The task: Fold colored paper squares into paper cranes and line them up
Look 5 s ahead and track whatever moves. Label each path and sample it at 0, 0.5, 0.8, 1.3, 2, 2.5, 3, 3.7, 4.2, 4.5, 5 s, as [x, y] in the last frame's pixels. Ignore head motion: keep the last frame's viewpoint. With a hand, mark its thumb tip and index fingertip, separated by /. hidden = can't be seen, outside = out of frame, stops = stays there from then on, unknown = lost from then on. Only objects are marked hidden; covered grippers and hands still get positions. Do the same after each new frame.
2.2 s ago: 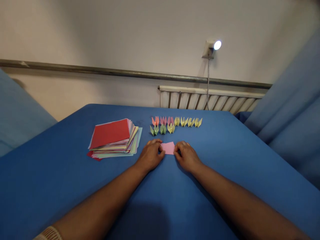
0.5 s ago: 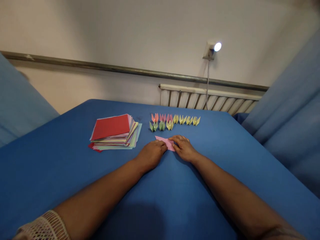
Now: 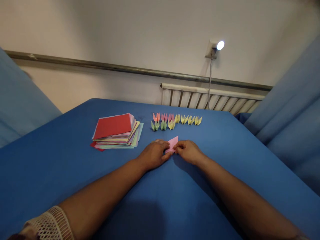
pink folded origami paper: [171, 145] [172, 147] [172, 146] [171, 145] [171, 146] [171, 146] [172, 146] [170, 150] stops
left hand: [171, 154]/[172, 150] [171, 157]/[170, 152] [170, 155]/[169, 152] [169, 154]/[168, 153] [166, 152]/[167, 153] [166, 152]/[169, 151] [170, 154]/[171, 150] [166, 149]/[168, 150] unknown
right hand: [177, 150]/[173, 149] [179, 151]/[173, 147] [185, 150]/[175, 145] [175, 151]/[174, 152] [175, 147]/[176, 148] [175, 148]/[177, 148] [176, 146]/[174, 141] [175, 152]/[175, 152] [174, 154]/[168, 152] [174, 154]/[170, 154] [173, 151]/[171, 151]

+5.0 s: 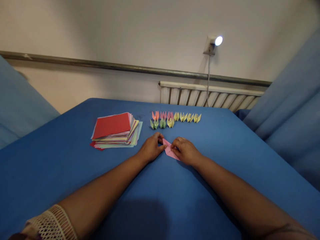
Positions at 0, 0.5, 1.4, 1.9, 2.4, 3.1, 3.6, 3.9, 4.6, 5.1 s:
left hand: [166, 145]/[165, 140] [164, 139]/[163, 137] [166, 146]/[171, 140] [165, 146]/[164, 135] [163, 152]/[165, 149] [164, 146]/[163, 149] [162, 146]/[159, 148] [161, 146]/[161, 145] [165, 154]/[168, 149] [163, 159]/[167, 149]
right hand: [173, 149]/[171, 149] [169, 150]/[166, 147] [167, 152]/[164, 151] [167, 152]/[162, 149] [169, 153]/[165, 148] [169, 148]/[168, 148] [169, 146]/[171, 147] [171, 145]/[170, 146] [171, 151]/[165, 146] [172, 152]/[167, 149]

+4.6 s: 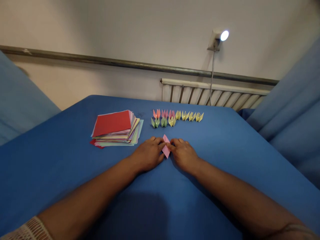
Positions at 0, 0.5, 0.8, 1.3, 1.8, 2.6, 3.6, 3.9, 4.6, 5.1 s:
left hand: [166, 154]/[168, 148] [163, 158]/[168, 149] [162, 160]/[165, 151] [164, 156]/[168, 149] [163, 153]/[168, 145] [165, 159]/[170, 148] [163, 147]/[163, 139] [164, 147]/[165, 138] [169, 140]/[166, 135] [171, 143]/[167, 138]
right hand: [171, 150]/[166, 145] [172, 151]/[168, 148] [174, 151]/[170, 151] [172, 149]/[169, 148] [172, 149]/[169, 148] [173, 149]/[169, 148] [170, 147]/[171, 147] [170, 147]/[171, 146] [167, 146]/[167, 149] [168, 143]/[168, 149]

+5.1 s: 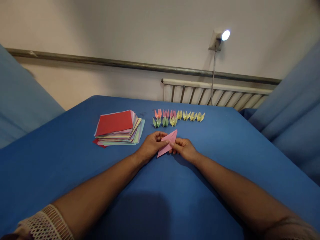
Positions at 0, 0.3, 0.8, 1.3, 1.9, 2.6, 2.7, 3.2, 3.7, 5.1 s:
pink folded origami paper: [167, 143] [169, 143] [168, 141] [168, 141] [169, 134] [167, 137] [167, 137] [166, 136] [166, 136] [167, 133]
left hand: [172, 142]/[168, 137] [172, 143]/[168, 137] [169, 143]/[166, 137] [168, 140]/[165, 134] [171, 141]/[171, 135] [169, 141]/[169, 137] [169, 141]/[169, 138] [168, 141]/[168, 136] [170, 144]/[170, 137] [166, 134]/[166, 139]
right hand: [169, 142]/[169, 149] [171, 140]/[173, 145] [171, 140]/[173, 141] [171, 141]/[173, 143] [174, 135]/[176, 138] [170, 140]/[172, 141] [170, 140]/[172, 142] [170, 141]/[171, 142] [171, 139]/[173, 142] [172, 137]/[173, 143]

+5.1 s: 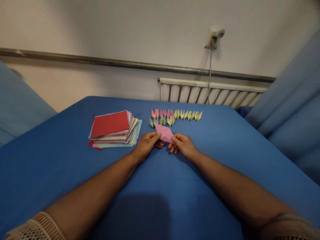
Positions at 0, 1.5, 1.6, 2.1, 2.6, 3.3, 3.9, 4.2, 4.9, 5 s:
pink folded origami paper: [165, 133] [162, 135] [162, 135] [162, 135] [162, 135] [165, 139] [168, 142] stops
left hand: [163, 135]/[164, 140] [162, 135]/[161, 133] [163, 135]/[161, 133] [163, 135]/[162, 133] [162, 135]/[162, 132] [165, 137]/[163, 134] [167, 140]/[165, 137] [168, 142]/[166, 139] stops
right hand: [170, 137]/[171, 143] [169, 139]/[169, 142] [169, 139]/[170, 142] [168, 141]/[169, 142] [168, 143]/[169, 142] [169, 144]/[169, 138] [169, 144]/[169, 137] [169, 144]/[172, 133] [170, 141]/[173, 144] [170, 142]/[171, 142]

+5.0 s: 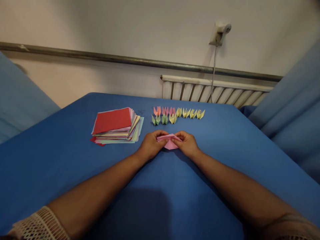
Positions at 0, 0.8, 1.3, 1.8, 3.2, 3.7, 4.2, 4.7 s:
pink folded origami paper: [170, 141] [171, 142] [171, 143] [174, 135] [164, 136] [164, 137] [167, 146] [166, 140]
left hand: [169, 140]/[169, 135] [165, 139]/[168, 139] [168, 137]/[168, 135] [169, 137]/[172, 133] [166, 130]/[163, 132] [167, 132]/[162, 132] [173, 144]/[170, 143] [170, 139]/[166, 140]
right hand: [171, 139]/[173, 139] [174, 135]/[171, 134] [172, 137]/[173, 140] [176, 133]/[177, 134] [164, 150]/[167, 150] [168, 151]/[168, 147] [172, 135]/[174, 139] [177, 131]/[178, 135]

